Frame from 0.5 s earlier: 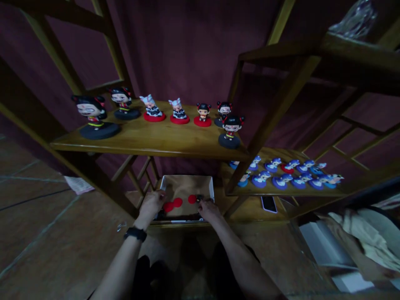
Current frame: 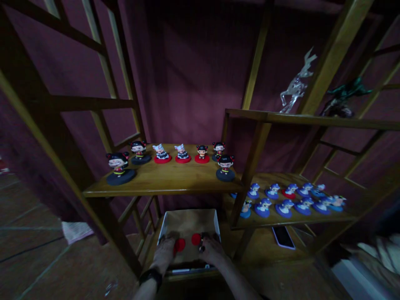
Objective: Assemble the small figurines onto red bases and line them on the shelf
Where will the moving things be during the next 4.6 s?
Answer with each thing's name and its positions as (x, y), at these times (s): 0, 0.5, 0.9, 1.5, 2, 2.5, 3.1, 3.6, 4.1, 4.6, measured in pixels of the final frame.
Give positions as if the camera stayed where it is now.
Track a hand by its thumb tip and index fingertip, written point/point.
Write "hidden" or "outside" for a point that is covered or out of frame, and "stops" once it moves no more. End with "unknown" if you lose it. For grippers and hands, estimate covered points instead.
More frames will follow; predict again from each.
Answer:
small black-haired figurine: hidden (200, 238) (201, 230) (202, 227) (200, 227) (202, 226) (200, 231) (195, 223) (199, 226) (202, 224)
round red base: (176, 244) (181, 236) (187, 225) (195, 223) (197, 222) (198, 222) (197, 226) (197, 229) (196, 227) (200, 230)
right hand: (202, 255)/(200, 246) (196, 237)/(197, 235) (204, 227)/(203, 223) (206, 221)/(206, 220) (203, 222)/(203, 220) (203, 225)/(202, 220) (203, 230)/(198, 224) (203, 225)/(203, 219) (200, 227)/(202, 226) (202, 227)/(204, 226)

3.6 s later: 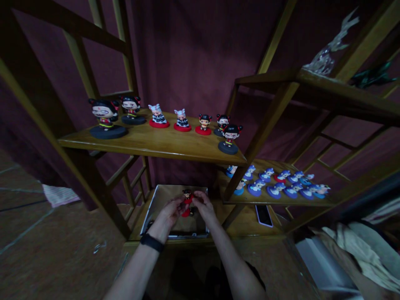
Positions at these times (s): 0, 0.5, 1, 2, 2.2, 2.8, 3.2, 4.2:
small black-haired figurine: (188, 195) (190, 198) (192, 196) (194, 200) (194, 200) (193, 197) (190, 200) (196, 256)
round red base: (188, 202) (187, 200) (190, 202) (193, 193) (193, 193) (191, 203) (189, 207) (189, 270)
left hand: (186, 199)/(186, 197) (191, 202)/(189, 198) (190, 202)/(190, 197) (190, 198)/(190, 190) (191, 198)/(190, 191) (192, 200)/(191, 194) (188, 204)/(187, 198) (199, 287)/(196, 254)
right hand: (193, 199)/(194, 194) (191, 201)/(193, 200) (193, 200)/(194, 200) (197, 199)/(195, 190) (199, 199)/(196, 192) (195, 199)/(195, 196) (193, 203)/(192, 199) (197, 273)/(193, 257)

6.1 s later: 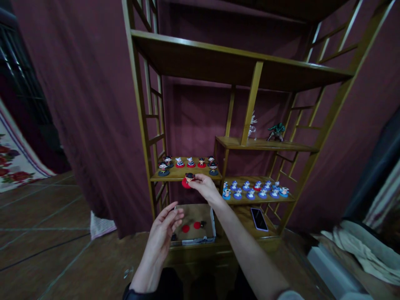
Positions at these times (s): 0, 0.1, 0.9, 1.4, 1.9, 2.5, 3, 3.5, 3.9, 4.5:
small black-haired figurine: (189, 178) (189, 174) (179, 168) stops
round red base: (187, 183) (187, 180) (179, 175) stops
small black-haired figurine: (202, 224) (202, 224) (202, 224) (202, 224) (202, 224) (202, 224) (202, 224) (202, 224) (201, 223) (193, 219)
small dark figurine: (174, 238) (174, 238) (174, 238) (174, 238) (174, 238) (174, 238) (174, 238) (179, 232) (184, 228) (190, 222)
left hand: (179, 213)/(177, 203) (178, 218)/(176, 208) (170, 234)/(170, 225) (166, 241)/(166, 232) (162, 248)/(162, 239) (171, 248)/(171, 241) (167, 243)/(166, 237) (183, 231)/(184, 230) unknown
right hand: (187, 183)/(187, 179) (187, 178)/(187, 176) (179, 174)/(180, 171) (176, 175)/(179, 168) (176, 175)/(180, 167) (177, 174)/(181, 167) (199, 200)/(192, 192) (205, 226)/(201, 224) (202, 218)/(199, 216) (194, 220)/(192, 214)

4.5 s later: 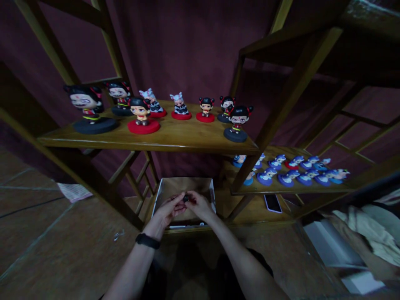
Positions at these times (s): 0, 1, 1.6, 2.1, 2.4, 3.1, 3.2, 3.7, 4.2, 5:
small black-haired figurine: (187, 198) (197, 198) (196, 194) (197, 189) (198, 190) (198, 190) (197, 192) (196, 193) (196, 194) (189, 190)
round red base: (177, 207) (177, 207) (180, 202) (189, 191) (190, 191) (190, 192) (190, 192) (189, 193) stops
small dark figurine: (182, 201) (171, 195) hidden hidden hidden hidden hidden hidden hidden hidden
left hand: (185, 195)/(184, 198) (176, 200)/(176, 198) (182, 206)/(183, 204) (187, 194)/(188, 189) (187, 194)/(188, 190) (190, 193)/(192, 193) (190, 193)/(192, 193) (189, 194)/(190, 196) (189, 196)/(190, 198) (188, 196)/(187, 192)
right hand: (187, 204)/(184, 195) (196, 193)/(197, 192) (196, 193)/(197, 191) (196, 190)/(196, 185) (197, 190)/(196, 186) (196, 191)/(195, 186) (195, 192)/(194, 187) (194, 194)/(191, 190) (194, 195)/(191, 192) (191, 195)/(192, 193)

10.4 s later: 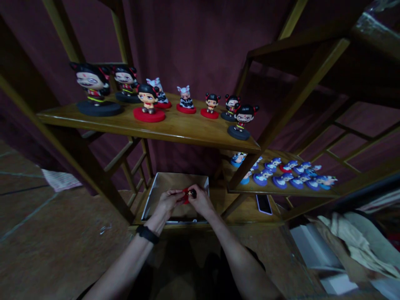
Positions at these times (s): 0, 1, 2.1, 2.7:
right hand: (191, 195)/(187, 191) (193, 190)/(193, 187) (194, 189)/(192, 185) (195, 186)/(195, 183)

